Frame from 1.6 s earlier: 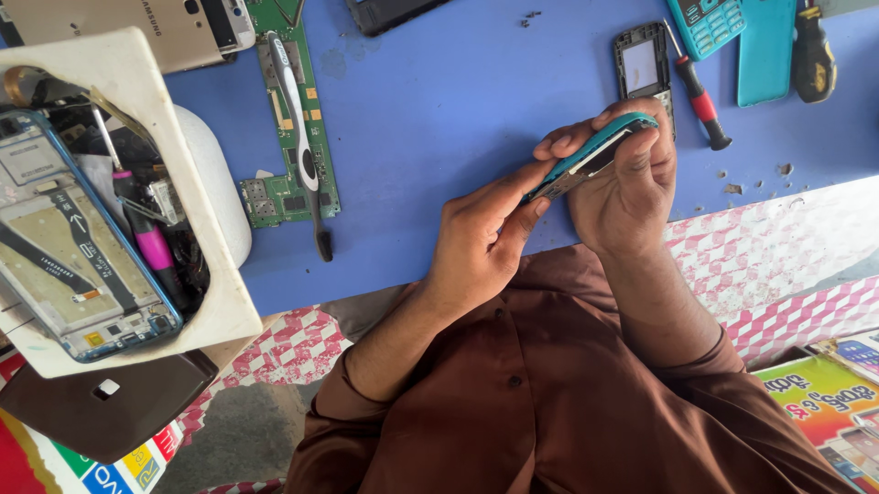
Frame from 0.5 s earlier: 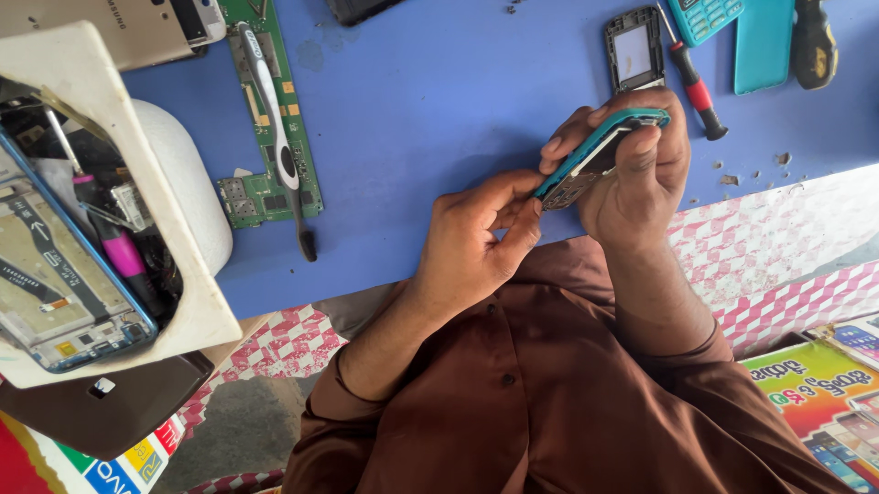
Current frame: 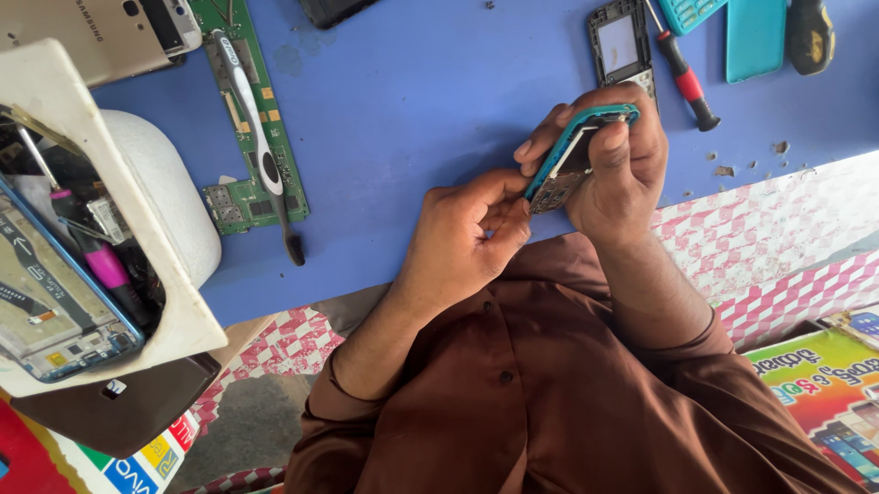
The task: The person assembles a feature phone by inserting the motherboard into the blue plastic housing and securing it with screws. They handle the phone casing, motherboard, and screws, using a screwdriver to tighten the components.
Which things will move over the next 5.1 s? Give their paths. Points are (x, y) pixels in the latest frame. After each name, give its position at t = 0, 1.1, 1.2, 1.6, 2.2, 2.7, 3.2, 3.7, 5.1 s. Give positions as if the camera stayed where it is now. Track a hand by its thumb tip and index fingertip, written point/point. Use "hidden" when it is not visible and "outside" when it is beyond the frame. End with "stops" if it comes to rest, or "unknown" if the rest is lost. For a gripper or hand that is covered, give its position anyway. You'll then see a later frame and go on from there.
blue phone housing with motherboard: (577, 154) (586, 146) (581, 149) (588, 143) (553, 144) (535, 153) (436, 200) (449, 210) (459, 242)
left hand: (528, 210)/(532, 184) (547, 210)/(540, 171) (541, 204)/(536, 170) (548, 215)/(536, 166) (501, 187)/(490, 158) (485, 190)/(473, 163) (414, 222)/(385, 194) (436, 222)/(427, 196) (465, 261)/(451, 234)
right hand: (619, 136)/(577, 129) (660, 112)/(614, 111) (660, 116)/(612, 115) (680, 109)/(612, 106) (632, 122)/(601, 119) (600, 132)/(579, 123) (470, 192)/(485, 173) (465, 188)/(461, 178) (456, 195)/(465, 178)

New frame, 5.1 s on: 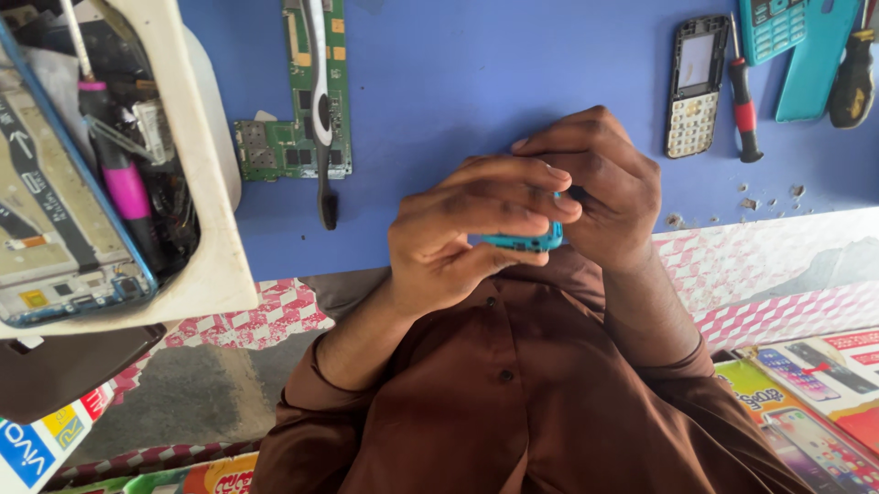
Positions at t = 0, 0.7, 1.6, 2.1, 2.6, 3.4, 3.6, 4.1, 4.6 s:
blue phone housing with motherboard: (529, 237) (572, 202) (571, 201) (546, 212) (528, 227) (513, 170) (515, 171) (530, 195) (535, 199)
left hand: (541, 259)/(540, 228) (568, 280)/(554, 289) (570, 280)/(553, 288) (561, 288)/(556, 269) (546, 243)/(547, 216) (535, 185)/(537, 149) (540, 190)/(542, 153) (557, 215)/(561, 172) (560, 217)/(565, 178)
right hand: (523, 186)/(541, 170) (567, 163)/(591, 173) (564, 162)/(588, 171) (546, 165)/(558, 166) (522, 174)/(545, 164) (518, 174)/(539, 157) (521, 174)/(541, 157) stops

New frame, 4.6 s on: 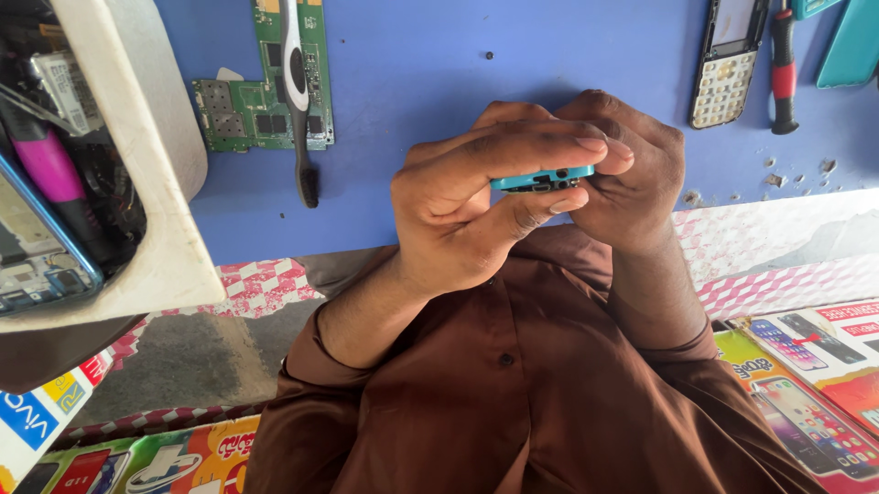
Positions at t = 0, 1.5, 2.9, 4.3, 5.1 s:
blue phone housing with motherboard: (543, 180) (512, 140) (525, 123) (548, 117) (582, 128)
left hand: (571, 203)/(578, 157) (546, 152)/(544, 117) (549, 133)/(518, 85) (528, 129)/(497, 54) (532, 131)/(527, 97)
right hand: (532, 147)/(553, 138) (514, 163)/(551, 136) (545, 153)/(572, 121) (574, 152)/(641, 90) (678, 152)/(666, 114)

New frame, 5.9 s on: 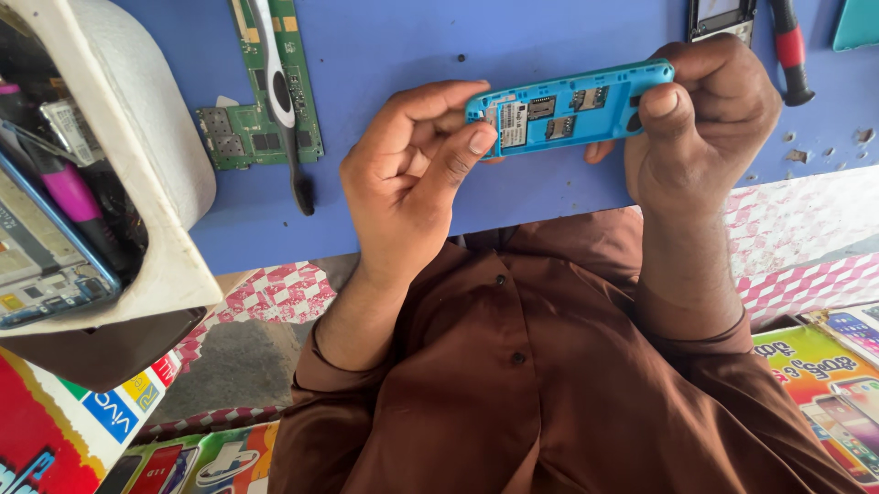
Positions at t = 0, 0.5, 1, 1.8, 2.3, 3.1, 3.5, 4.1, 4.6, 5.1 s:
blue phone housing with motherboard: (569, 111) (570, 115) (576, 102) (518, 99) (541, 112) (541, 112) (541, 112) (541, 112) (541, 112) (528, 117)
left hand: (483, 129)/(472, 92) (488, 128)/(474, 90) (496, 122)/(495, 91) (481, 162)/(467, 158) (484, 171)/(477, 150) (461, 58)/(450, 47) (418, 88)/(430, 86) (409, 75)/(421, 69) (390, 111)/(365, 104) (428, 102)/(382, 60)
right hand: (670, 103)/(654, 97) (678, 107)/(658, 101) (671, 115)/(664, 82) (565, 118)/(580, 85) (640, 63)/(621, 57) (679, 47)/(656, 56) (673, 49)/(653, 60) (672, 47)/(650, 58) (611, 105)/(639, 51) (501, 226)/(509, 114)

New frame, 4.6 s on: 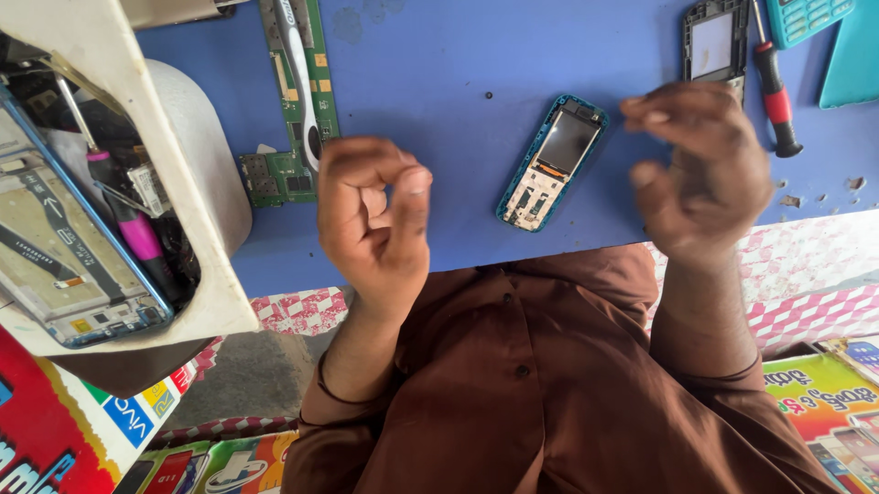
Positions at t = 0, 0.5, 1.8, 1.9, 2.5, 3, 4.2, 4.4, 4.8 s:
blue phone housing with motherboard: (552, 162) (542, 168) (650, 141) (656, 141) (701, 120) (624, 152) (534, 197) (524, 193) (513, 169)
left hand: (420, 166)/(399, 161) (455, 159)/(416, 126) (470, 167)/(452, 146) (472, 166)/(454, 145) (505, 181)/(489, 149) (557, 230)/(540, 160) (460, 187)/(468, 187) (459, 191)/(472, 153) (485, 190)/(449, 117)
right hand: (618, 163)/(644, 117) (515, 262)/(525, 164) (710, 216)/(642, 107) (727, 210)/(652, 104) (840, 132)/(719, 76) (741, 130)/(638, 93) (554, 195)/(563, 157) (548, 194)/(552, 165) (577, 179)/(560, 151)

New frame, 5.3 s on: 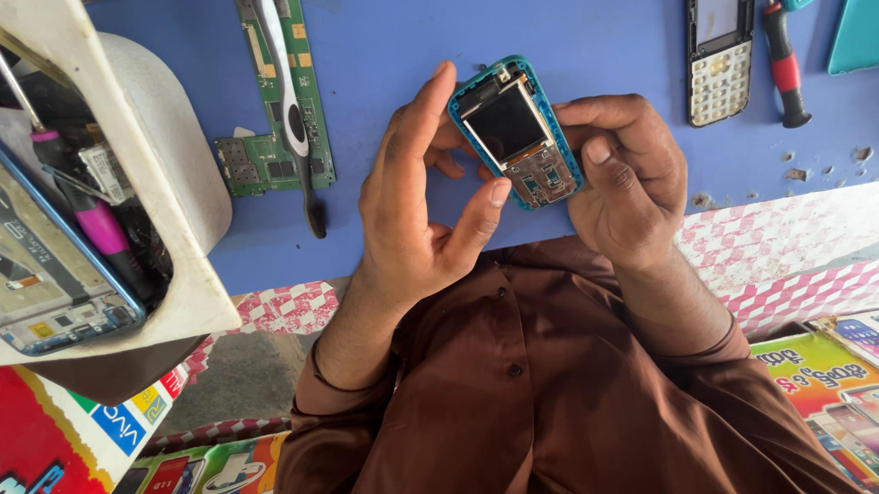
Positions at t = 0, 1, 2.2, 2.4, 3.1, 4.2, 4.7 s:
blue phone housing with motherboard: (515, 133) (523, 123) (418, 150) (418, 153) (331, 212) (364, 191) (367, 193)
left hand: (508, 176)/(439, 81) (569, 236)/(444, 83) (485, 224)/(337, 115) (480, 236)/(335, 113) (327, 339)/(341, 157) (365, 307)/(369, 148) (371, 309)/(368, 151)
right hand: (600, 141)/(571, 122) (588, 150)/(574, 111) (557, 141)/(563, 126) (510, 110)/(513, 91) (479, 89)/(481, 69) (506, 101)/(492, 93) (488, 102)/(477, 106)

